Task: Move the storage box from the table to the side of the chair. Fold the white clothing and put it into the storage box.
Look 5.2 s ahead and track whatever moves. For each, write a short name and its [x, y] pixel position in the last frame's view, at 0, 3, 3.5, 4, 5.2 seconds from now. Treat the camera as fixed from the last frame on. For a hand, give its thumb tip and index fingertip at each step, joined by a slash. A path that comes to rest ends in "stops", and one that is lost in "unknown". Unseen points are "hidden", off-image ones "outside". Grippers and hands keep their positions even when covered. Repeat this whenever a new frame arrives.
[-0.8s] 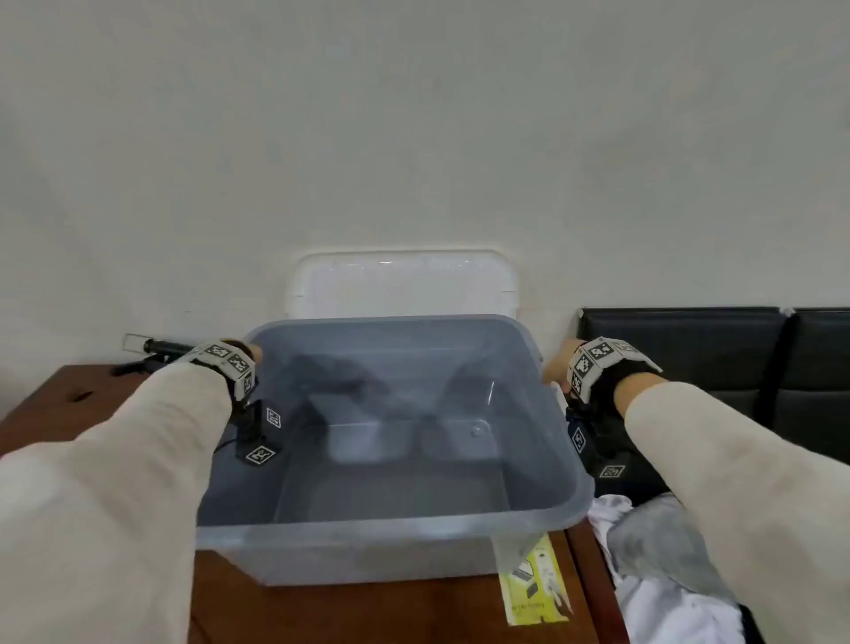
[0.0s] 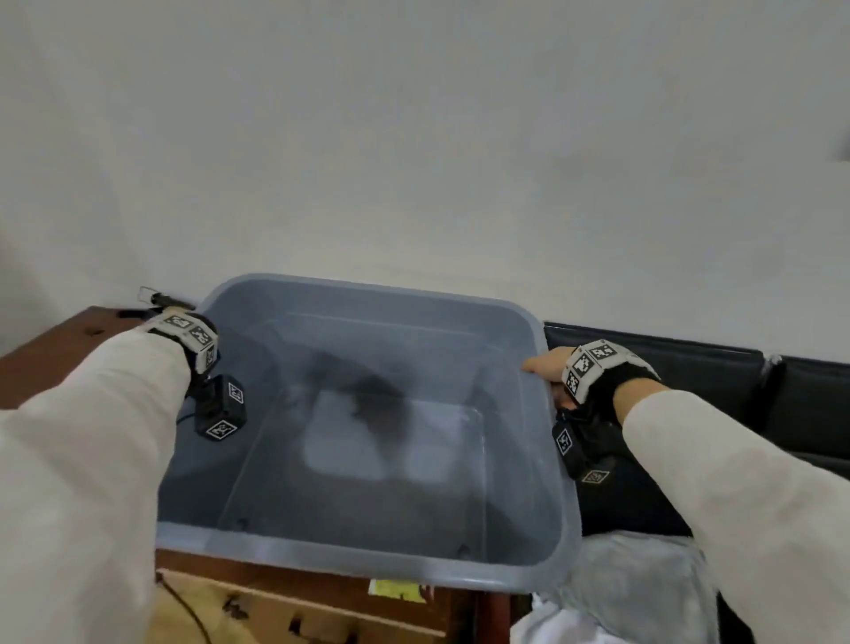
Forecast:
grey-blue plastic storage box: [372, 432] hidden hidden outside outside
white cloth: [558, 627] [558, 627] [558, 627] [558, 627] [569, 643]

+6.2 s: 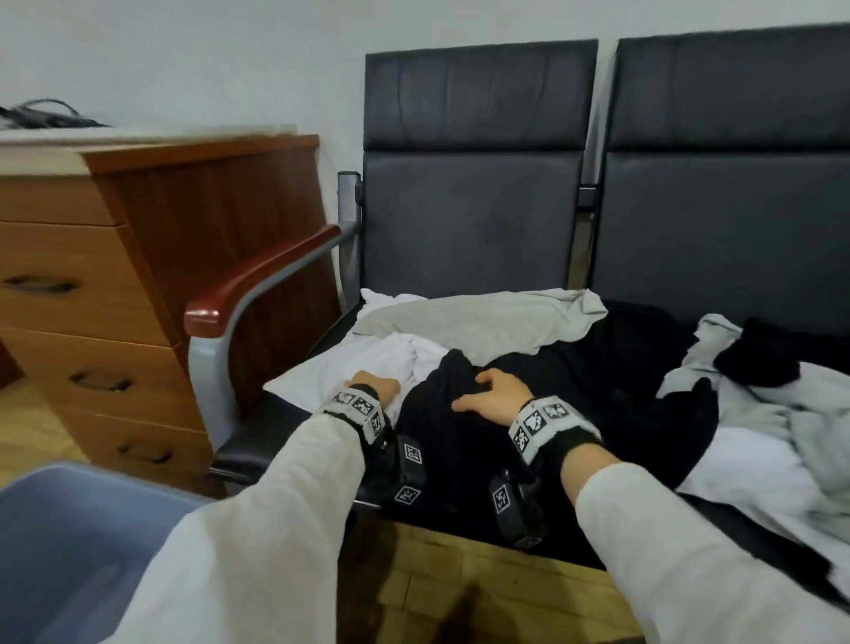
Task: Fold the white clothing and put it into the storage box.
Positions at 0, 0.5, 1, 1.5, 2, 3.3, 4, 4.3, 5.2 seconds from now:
white cloth: [365, 369] [396, 370] [405, 380] [402, 385] [405, 381] [440, 345] [448, 341] [454, 373] [457, 371]
black garment: [531, 405] [531, 367] [509, 364] [508, 369] [541, 357] [539, 301] [549, 304] stops
light grey garment: [485, 321] [485, 321] [485, 321] [485, 321] [507, 311] [534, 287] [529, 280] stops
left hand: [402, 388]/[379, 394] [382, 388]/[370, 379] [403, 352]/[374, 326] [392, 356]/[376, 356] [354, 352]/[327, 362] [400, 287]/[393, 302] [414, 287]/[420, 298] [438, 324]/[419, 341] [412, 318]/[400, 322]
right hand: [450, 406]/[476, 378] [527, 345]/[520, 348] [487, 342]/[517, 320] [491, 353]/[498, 353] [566, 318]/[561, 312] [479, 323]/[505, 281] unknown

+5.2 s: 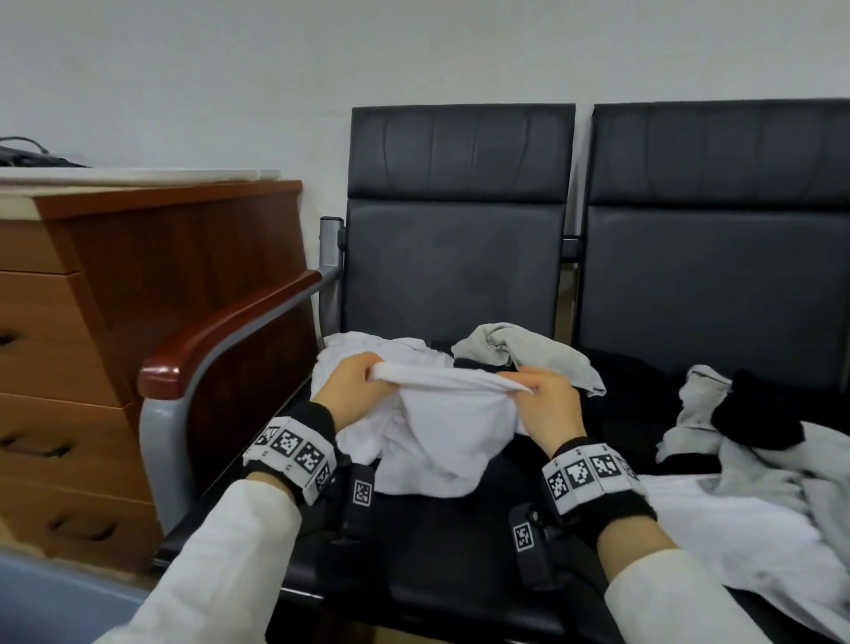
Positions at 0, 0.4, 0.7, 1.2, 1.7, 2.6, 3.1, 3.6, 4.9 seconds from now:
white cloth: [445, 428] [428, 450] [434, 435] [435, 447] [429, 461] [424, 488] [435, 470] [481, 391] [419, 500]
left hand: [399, 378]/[386, 383] [349, 389]/[335, 411] [316, 376]/[325, 365] [300, 376]/[315, 372] [271, 415]/[270, 419] [360, 493]/[353, 475] [397, 481]/[387, 464] [438, 400]/[440, 357] [327, 430]/[314, 427]
right hand: [518, 391]/[489, 382] [516, 485]/[525, 447] [547, 402]/[557, 423] [573, 396]/[568, 406] [556, 414]/[551, 415] [516, 429]/[533, 422] [476, 395]/[491, 362] [489, 377]/[477, 385] [526, 393]/[523, 396]

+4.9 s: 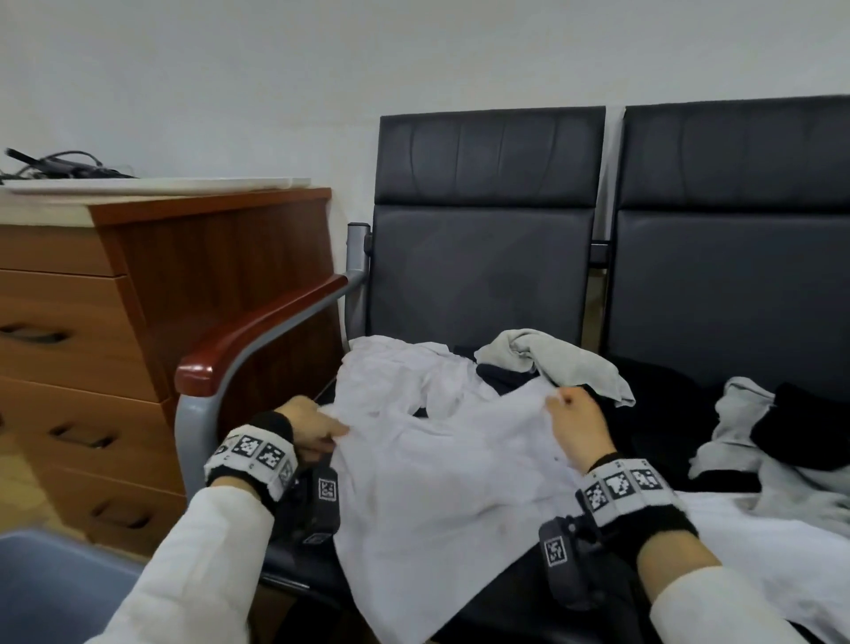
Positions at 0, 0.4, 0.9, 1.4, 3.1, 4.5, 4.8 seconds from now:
white cloth: [438, 505] [449, 490] [432, 493] [435, 483] [423, 475] [443, 416] [463, 369]
left hand: [349, 431]/[337, 428] [366, 432]/[344, 434] [377, 405]/[387, 386] [405, 407]/[414, 381] [286, 381]/[284, 379] [256, 340]/[262, 313] [222, 201]/[219, 202]
right hand: [550, 401]/[546, 403] [569, 400]/[574, 409] [487, 436]/[489, 404] [479, 394]/[487, 409] [534, 486]/[540, 454] [634, 345]/[617, 332] [778, 191]/[749, 200]

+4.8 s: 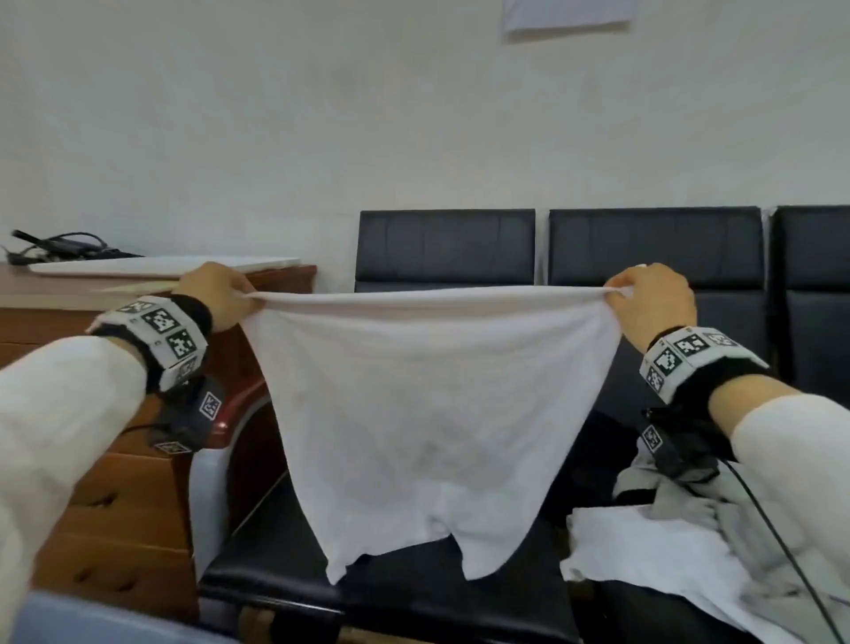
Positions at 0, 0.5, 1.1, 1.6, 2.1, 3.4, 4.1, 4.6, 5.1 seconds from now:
white cloth: [432, 412] [435, 425] [438, 351] [412, 480] [394, 508] [435, 482] [414, 473] [415, 478] [379, 495]
left hand: [262, 299]/[257, 298] [222, 251]/[218, 268] [265, 222]/[257, 236] [230, 413]/[234, 426] [235, 464]/[238, 473] [398, 498]/[388, 478] [423, 467]/[427, 452] [461, 474]/[461, 461] [344, 486]/[348, 478]
right hand: [619, 292]/[607, 296] [649, 252]/[632, 255] [590, 239]/[595, 236] [558, 441]/[566, 454] [541, 454]/[531, 464] [510, 499]/[526, 503] [507, 446]/[491, 443] [486, 426]/[474, 430] [399, 448]/[407, 433]

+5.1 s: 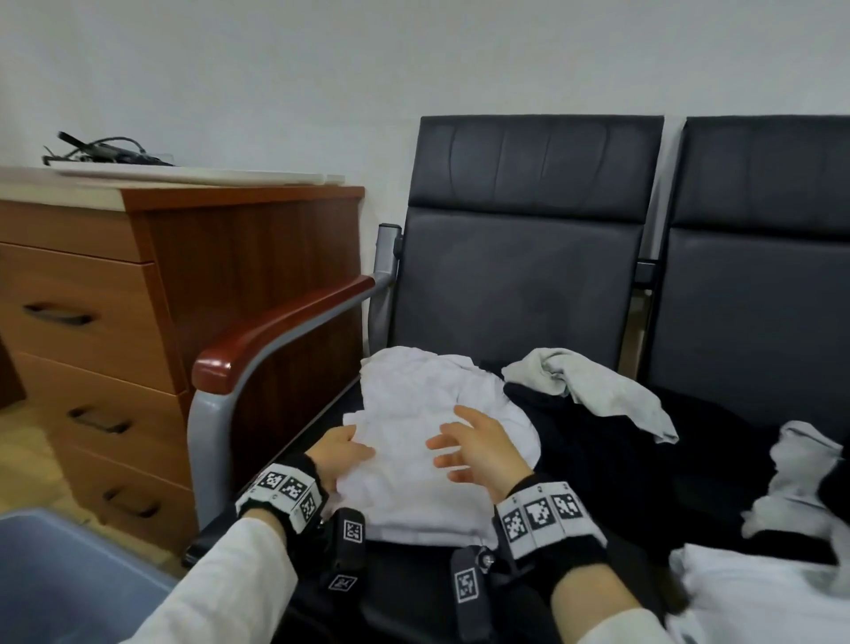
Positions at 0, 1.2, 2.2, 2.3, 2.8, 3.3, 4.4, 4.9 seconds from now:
white cloth: [412, 478] [409, 480] [385, 474] [377, 470] [387, 486] [292, 483] outside outside
left hand: [370, 458]/[377, 447] [394, 414]/[397, 468] [392, 436]/[386, 442] [385, 426]/[386, 433] [345, 511]/[346, 507] [202, 489]/[221, 493] outside outside
right hand: [444, 427]/[455, 405] [407, 450]/[410, 416] [426, 459]/[424, 485] [435, 434]/[423, 476] [448, 426]/[458, 426] [353, 432]/[380, 396] unknown

